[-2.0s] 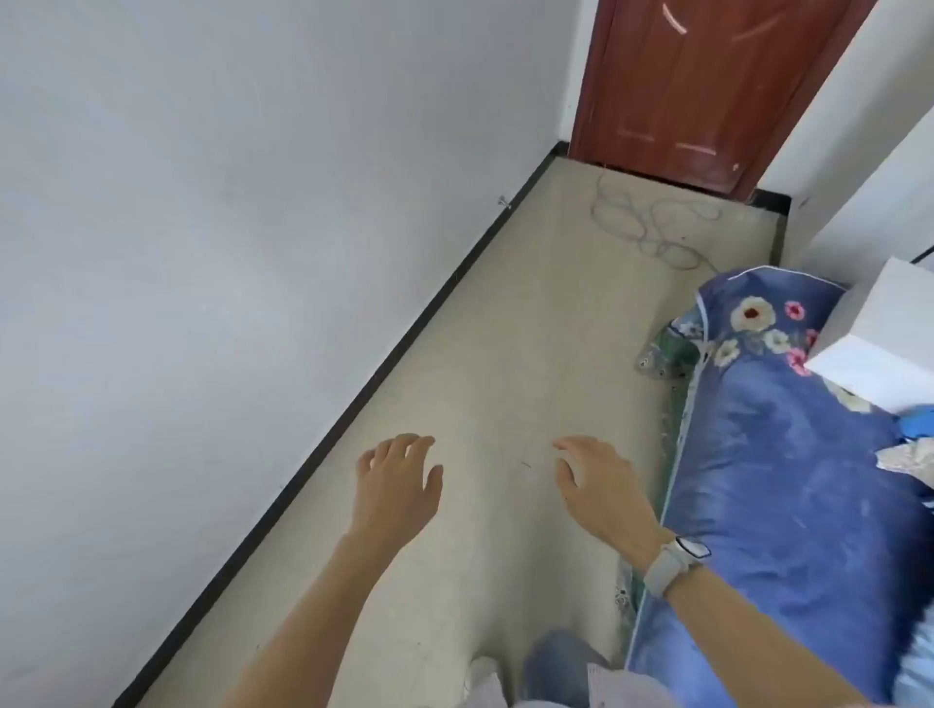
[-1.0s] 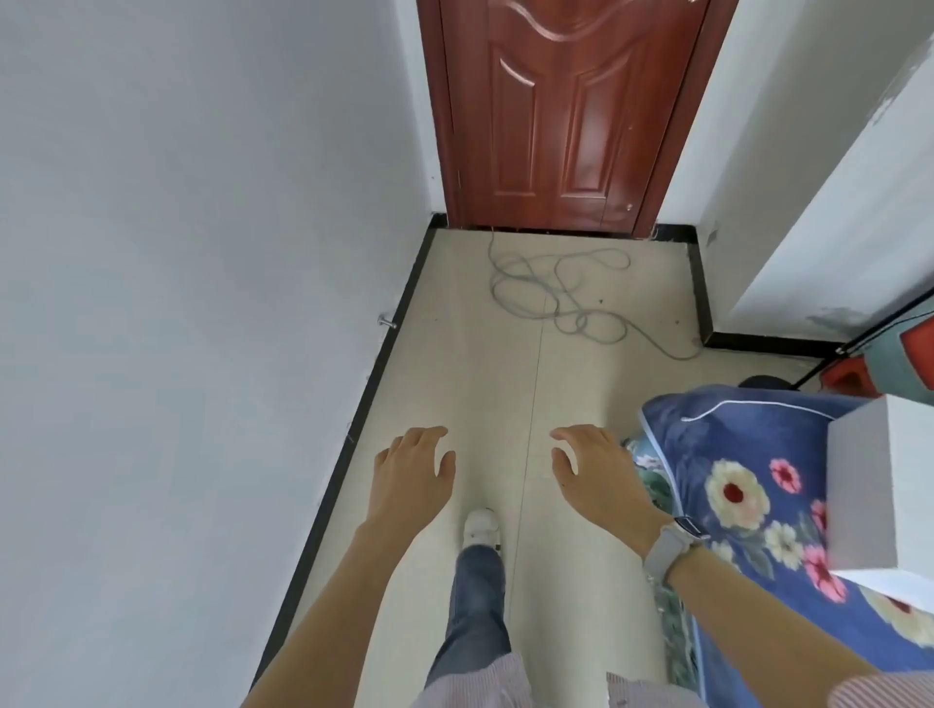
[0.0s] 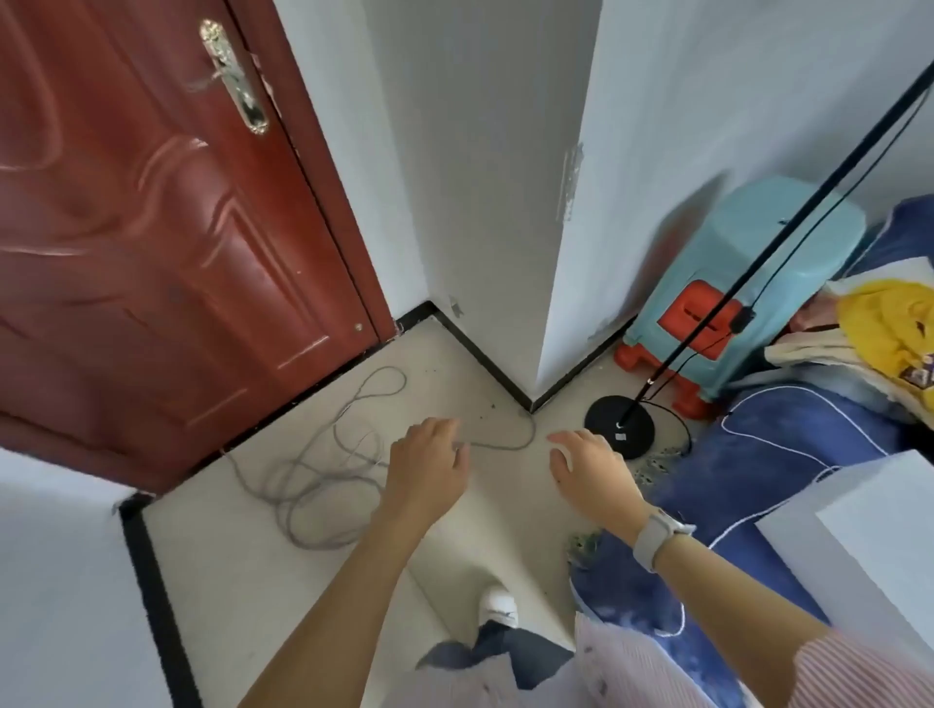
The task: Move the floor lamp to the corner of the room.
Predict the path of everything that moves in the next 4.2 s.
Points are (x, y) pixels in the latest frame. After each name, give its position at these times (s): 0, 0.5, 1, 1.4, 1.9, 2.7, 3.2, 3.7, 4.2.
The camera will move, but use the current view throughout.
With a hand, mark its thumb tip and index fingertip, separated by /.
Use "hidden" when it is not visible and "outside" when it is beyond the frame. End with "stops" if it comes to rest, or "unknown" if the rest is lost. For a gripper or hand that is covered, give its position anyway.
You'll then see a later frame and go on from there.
black floor lamp: (773, 245) (773, 245) (773, 245) (773, 245) (675, 358) (664, 356) (732, 288) (853, 194) outside
black power cord with switch and plug: (743, 318) (743, 318) (743, 318) (743, 318) (743, 318) (692, 337) (787, 269) outside hidden
left hand: (462, 442)/(457, 420) (605, 307)/(611, 299) (651, 331)/(658, 327) (657, 370)/(668, 353) (667, 373)/(678, 371) (658, 371)/(653, 380) (700, 346)/(694, 355) (815, 320)/(795, 333) outside
right hand: (555, 450)/(547, 436) (668, 352)/(665, 350) (686, 391)/(693, 390) (652, 399)/(675, 398) (643, 382)/(643, 379) (628, 390)/(625, 391) (639, 376)/(633, 382) (699, 371)/(681, 381) (825, 615)/(798, 591)

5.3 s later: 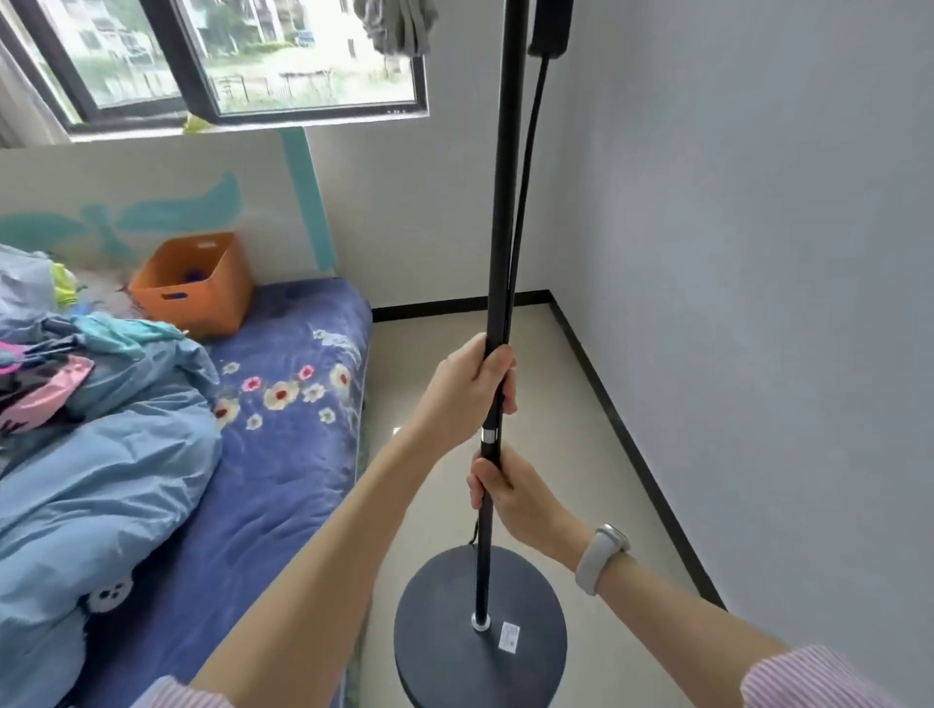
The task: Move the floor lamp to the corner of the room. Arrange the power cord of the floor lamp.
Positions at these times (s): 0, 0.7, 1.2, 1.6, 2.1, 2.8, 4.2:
black floor lamp: (498, 321) (491, 121) (485, 100) (487, 76) (511, 87) (529, 104) (528, 100)
black power cord with switch and plug: (527, 161) (504, 60) (494, 51) (494, 40) (524, 51) (540, 103) (534, 100)
left hand: (499, 346)/(504, 368) (492, 145)/(500, 151) (487, 119)/(492, 126) (491, 94)/(495, 102) (516, 74)/(519, 78) (531, 142)/(532, 146) (531, 151)/(531, 146)
right hand: (475, 457)/(474, 471) (486, 239)/(486, 244) (483, 190)/(482, 197) (486, 170)/(484, 174) (506, 178)/(505, 183) (555, 102)/(553, 107) (530, 124)/(526, 129)

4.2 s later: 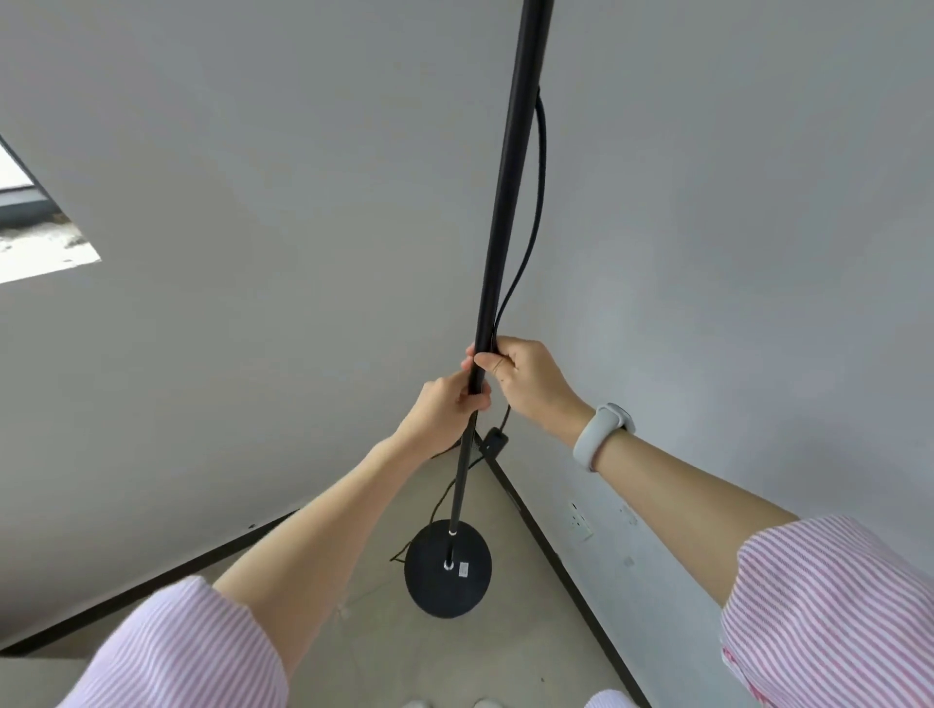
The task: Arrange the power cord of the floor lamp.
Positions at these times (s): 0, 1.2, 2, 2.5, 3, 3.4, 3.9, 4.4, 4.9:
black floor lamp: (486, 321) (460, 324) (402, 301) (389, 284) (395, 284) (417, 284) (414, 230) (457, 232) (502, 250)
black power cord with switch and plug: (504, 307) (572, 343) (435, 378) (417, 374) (424, 373) (450, 375) (497, 378) (620, 391) (649, 456)
left hand: (483, 398)/(487, 401) (456, 388)/(459, 392) (414, 335)/(416, 334) (400, 327)/(402, 324) (408, 326)/(409, 325) (431, 332)/(432, 328) (429, 295)/(437, 289) (459, 296)/(464, 304) (513, 306)/(524, 318)
right hand: (479, 350)/(466, 359) (575, 338)/(567, 337) (409, 382)/(408, 378) (391, 378)/(388, 377) (398, 376)/(397, 381) (426, 379)/(420, 388) (481, 330)/(471, 336) (593, 366)/(581, 373) (623, 397)/(605, 406)

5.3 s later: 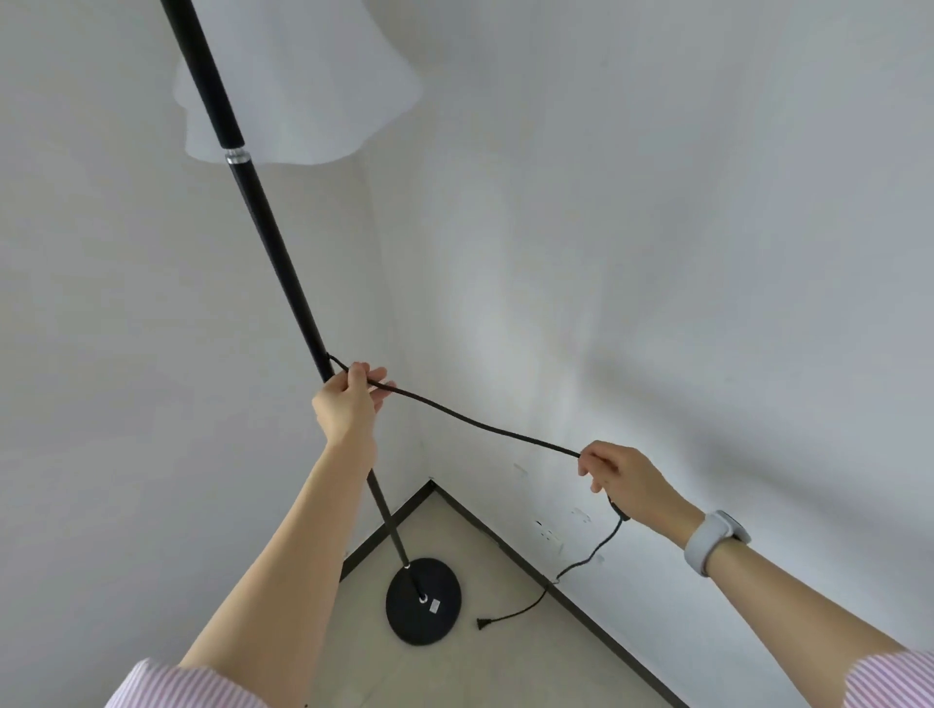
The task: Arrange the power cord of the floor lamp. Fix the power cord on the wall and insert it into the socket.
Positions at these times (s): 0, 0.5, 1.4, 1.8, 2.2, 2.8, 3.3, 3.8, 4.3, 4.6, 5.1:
black power cord with switch and plug: (581, 457) (595, 496) (565, 466) (522, 458) (519, 493) (516, 496) (496, 476) (506, 466) (529, 477) (541, 483) (568, 515)
left hand: (360, 372)/(377, 370) (492, 427)/(497, 431) (545, 473)/(551, 437) (486, 445)/(481, 449) (559, 529)/(570, 513) (506, 521)/(521, 488) (478, 474)/(489, 459) (495, 458)/(495, 461) (510, 476)/(523, 472) (542, 507)/(550, 509) (563, 506)/(558, 508)
right hand: (584, 456)/(581, 478) (567, 452)/(565, 474) (576, 472)/(575, 454) (601, 530)/(595, 533) (606, 523)/(594, 537) (596, 561)/(594, 573) (538, 494)/(538, 494) (541, 489)/(541, 492) (550, 522)/(549, 522) (560, 541)/(560, 541) (601, 535)/(600, 540)

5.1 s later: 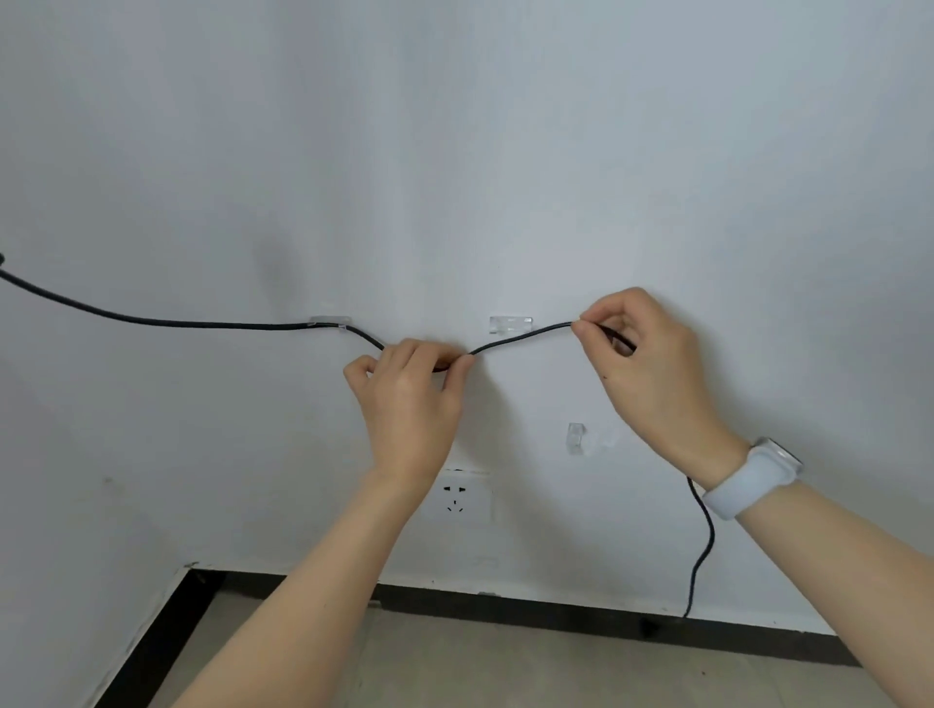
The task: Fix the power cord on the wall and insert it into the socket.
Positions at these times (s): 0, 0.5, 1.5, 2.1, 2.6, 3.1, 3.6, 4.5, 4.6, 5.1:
black power cord with switch and plug: (482, 349) (492, 333) (453, 334) (423, 317) (420, 329) (440, 325) (484, 315) (524, 322) (524, 320) (560, 326)
left hand: (462, 354)/(454, 367) (466, 333)/(454, 347) (323, 372)/(312, 337) (302, 326)/(302, 332) (287, 330)/(291, 323) (289, 363)/(306, 335) (538, 454)/(532, 438) (559, 424)/(555, 432) (551, 428)/(555, 432) (511, 554)/(519, 547)
right hand: (573, 324)/(582, 331) (579, 285)/(585, 292) (579, 411)/(571, 420) (566, 414)/(559, 422) (569, 413)/(560, 421) (570, 449)/(552, 452) (569, 511)/(546, 509) (630, 485)/(619, 497) (611, 485)/(605, 505) (540, 489)/(528, 500)

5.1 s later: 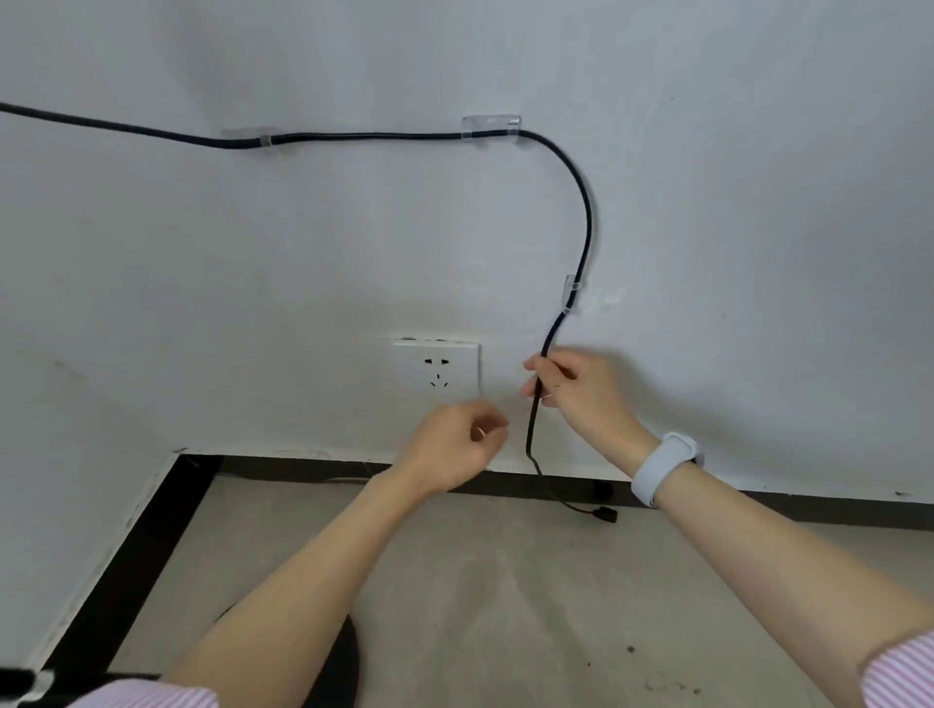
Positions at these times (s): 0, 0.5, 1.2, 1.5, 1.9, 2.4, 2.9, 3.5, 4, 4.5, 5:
black power cord with switch and plug: (562, 158) (597, 342) (597, 371) (596, 379) (599, 376) (593, 381) (595, 386) (610, 381) (595, 376) (598, 378) (616, 377)
left hand: (500, 426)/(509, 419) (476, 471)/(468, 507) (430, 455)/(436, 468) (438, 456)/(443, 465) (445, 451)/(446, 458) (442, 444)/(443, 457) (429, 451)/(421, 457) (436, 436)/(432, 435) (418, 462)/(419, 461) (440, 443)/(437, 452) (434, 438)/(434, 441)
right hand: (533, 358)/(519, 370) (590, 363)/(574, 371) (520, 486)/(499, 457) (516, 477)/(493, 448) (500, 470)/(495, 448) (489, 433)/(486, 438) (521, 441)/(516, 455) (541, 444)/(536, 455) (570, 450)/(568, 461) stops

